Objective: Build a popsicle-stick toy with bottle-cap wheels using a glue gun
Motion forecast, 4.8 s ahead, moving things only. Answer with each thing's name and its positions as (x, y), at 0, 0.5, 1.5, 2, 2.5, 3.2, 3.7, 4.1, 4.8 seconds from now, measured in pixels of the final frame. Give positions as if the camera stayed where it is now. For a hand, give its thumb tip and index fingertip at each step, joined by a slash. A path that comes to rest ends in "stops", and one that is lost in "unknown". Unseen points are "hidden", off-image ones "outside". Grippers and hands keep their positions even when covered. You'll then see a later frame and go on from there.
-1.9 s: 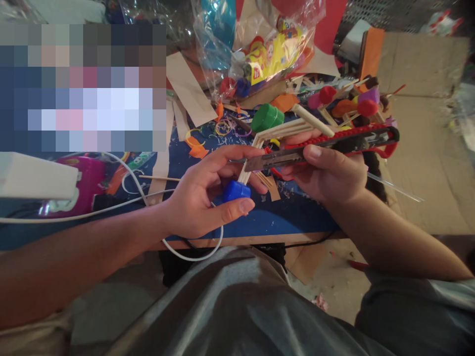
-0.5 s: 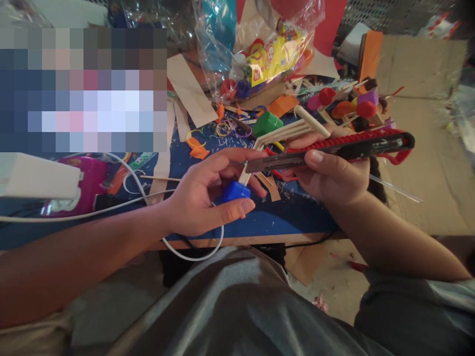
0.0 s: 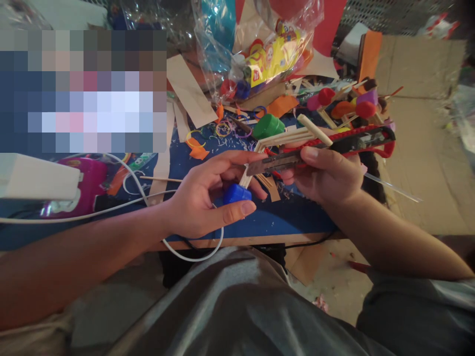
wooden stick toy with green and blue bottle-cap wheels: (262, 144) (261, 141) (256, 135) (263, 151) (264, 158) (263, 159) (271, 166) (272, 163) (271, 161)
red and black utility knife: (334, 147) (328, 145) (396, 170) (287, 206) (282, 211) (286, 214) (277, 217) (281, 215) (283, 219)
left hand: (256, 223)/(273, 165) (255, 221)/(275, 161) (254, 220)/(262, 148) (262, 236)/(265, 162) (264, 234)/(265, 168) (259, 236)/(270, 171) (258, 236)/(270, 172) (260, 232)/(273, 177) (257, 230)/(270, 183)
right hand: (306, 148)/(290, 147) (303, 145)/(288, 145) (323, 164)/(323, 172) (253, 191)/(251, 190) (250, 196)/(256, 196) (252, 199)/(248, 198) (250, 212)/(245, 199) (254, 202)/(252, 195) (252, 204)/(248, 195)

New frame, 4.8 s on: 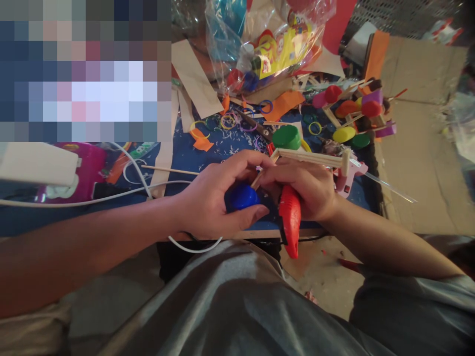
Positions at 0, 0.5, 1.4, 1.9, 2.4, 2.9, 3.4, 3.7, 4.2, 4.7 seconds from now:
wooden stick toy with green and blue bottle-cap wheels: (281, 152) (276, 161) (273, 161) (274, 161) (276, 160) (275, 152) (276, 156) (273, 144) (276, 120) (256, 128)
red and black utility knife: (289, 211) (285, 217) (283, 216) (282, 217) (286, 218) (291, 214) (286, 214) (287, 219) (311, 202) (317, 198)
left hand: (263, 222)/(279, 175) (263, 222)/(276, 181) (268, 225)/(272, 180) (268, 225)/(272, 181) (269, 227)/(275, 178) (273, 228)/(277, 173) (276, 230)/(276, 173) (272, 221)/(272, 163) (259, 199)/(266, 143) (253, 161)/(254, 156)
right hand: (258, 196)/(255, 187) (257, 204)/(256, 195) (259, 201)/(259, 196) (254, 209)/(255, 197) (257, 206)/(258, 198) (257, 194)/(258, 190) (259, 190)/(265, 198) (260, 196)/(265, 201) (268, 177)/(289, 184) (269, 179)/(268, 180)

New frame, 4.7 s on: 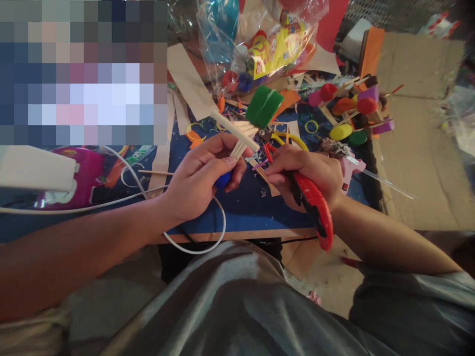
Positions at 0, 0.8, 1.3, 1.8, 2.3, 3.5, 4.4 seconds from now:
wooden stick toy with green and blue bottle-cap wheels: (249, 129) (265, 179) (257, 186) (248, 184) (238, 183) (236, 152) (229, 163)
red and black utility knife: (312, 198) (303, 195) (297, 200) (297, 196) (299, 195) (304, 189) (304, 188)
left hand: (247, 162)/(248, 156) (251, 188)/(255, 188) (248, 189)/(249, 190) unknown
right hand: (264, 179)/(263, 180) (249, 195)/(252, 172) (246, 198)/(251, 171) (247, 198)/(252, 171) (248, 196)/(251, 170) (255, 191)/(255, 161) (253, 190)/(254, 163)

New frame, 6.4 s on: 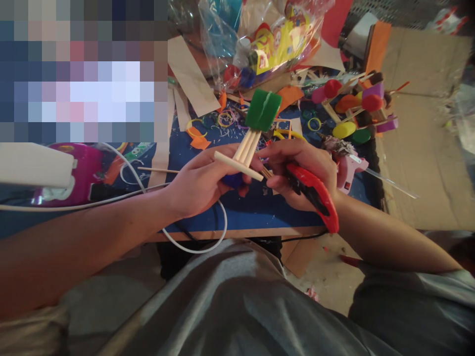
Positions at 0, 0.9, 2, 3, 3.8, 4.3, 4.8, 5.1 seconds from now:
wooden stick toy with green and blue bottle-cap wheels: (252, 137) (239, 155) (236, 159) (234, 161) (257, 136) (271, 133) (275, 138) (273, 142)
red and black utility knife: (310, 187) (311, 187) (310, 187) (313, 187) (307, 188) (291, 184) (279, 193) (275, 196)
left hand: (251, 166)/(250, 173) (249, 175)/(234, 186) (253, 176)/(231, 188) (253, 179)/(231, 190) (244, 176)/(254, 171) (256, 197)/(275, 143) (259, 207)/(285, 147) (260, 205)/(280, 148)
right hand: (263, 186)/(255, 158) (258, 186)/(255, 159) (258, 186)/(257, 160) (259, 185)/(257, 160) (257, 182)/(255, 161) (252, 174)/(256, 169) (256, 176)/(260, 174) (258, 174)/(260, 178)

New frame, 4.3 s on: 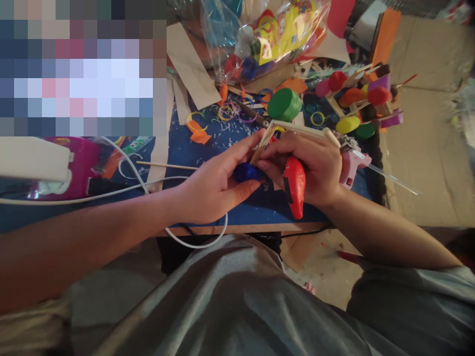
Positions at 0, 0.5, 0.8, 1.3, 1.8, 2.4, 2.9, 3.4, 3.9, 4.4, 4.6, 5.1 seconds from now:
wooden stick toy with green and blue bottle-cap wheels: (274, 126) (278, 131) (276, 135) (275, 133) (278, 111) (281, 122) (287, 133) (284, 133) (285, 131) (280, 118) (281, 119) (282, 129)
red and black utility knife: (294, 179) (280, 188) (276, 191) (279, 193) (297, 183) (288, 189) (280, 196) (280, 194) (294, 192) (298, 190) (299, 192) (282, 197)
left hand: (257, 191)/(277, 136) (260, 202)/(289, 140) (261, 200)/(283, 142) (264, 196)/(286, 143) (264, 182)/(284, 126) (268, 196)/(279, 134) (266, 204)/(287, 146) (265, 203)/(291, 146) (265, 200)/(288, 145) (268, 194)/(282, 131) (269, 195)/(283, 133) (268, 199)/(287, 141)
right hand: (253, 169)/(257, 163) (258, 170)/(262, 168) (260, 169)/(262, 173) (262, 171)/(264, 174) (261, 165)/(273, 161) (262, 173)/(261, 162) (262, 174)/(259, 170) (263, 174)/(263, 172) (265, 163)/(264, 164) (261, 164)/(259, 154) (260, 172)/(259, 162) (263, 171)/(267, 173)

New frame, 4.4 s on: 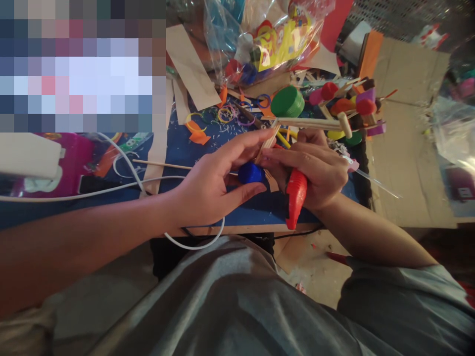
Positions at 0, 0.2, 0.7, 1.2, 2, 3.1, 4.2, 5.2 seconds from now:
wooden stick toy with green and blue bottle-cap wheels: (281, 123) (281, 123) (282, 132) (286, 137) (281, 126) (283, 132) (282, 126) (285, 129)
red and black utility knife: (295, 191) (296, 193) (280, 198) (283, 199) (308, 191) (291, 188) (300, 185) (292, 189)
left hand: (267, 194)/(282, 135) (268, 196)/(283, 136) (267, 200)/(286, 145) (270, 204)/(292, 149) (270, 197)/(287, 139) (267, 199)/(289, 144) (271, 198)/(285, 140) (271, 201)/(286, 144)
right hand: (261, 166)/(259, 156) (259, 173)/(259, 164) (263, 172)/(265, 174) (261, 177)/(265, 178) (265, 166)/(261, 151) (258, 163)/(259, 168) (259, 166)/(262, 167) (256, 171)/(260, 169)

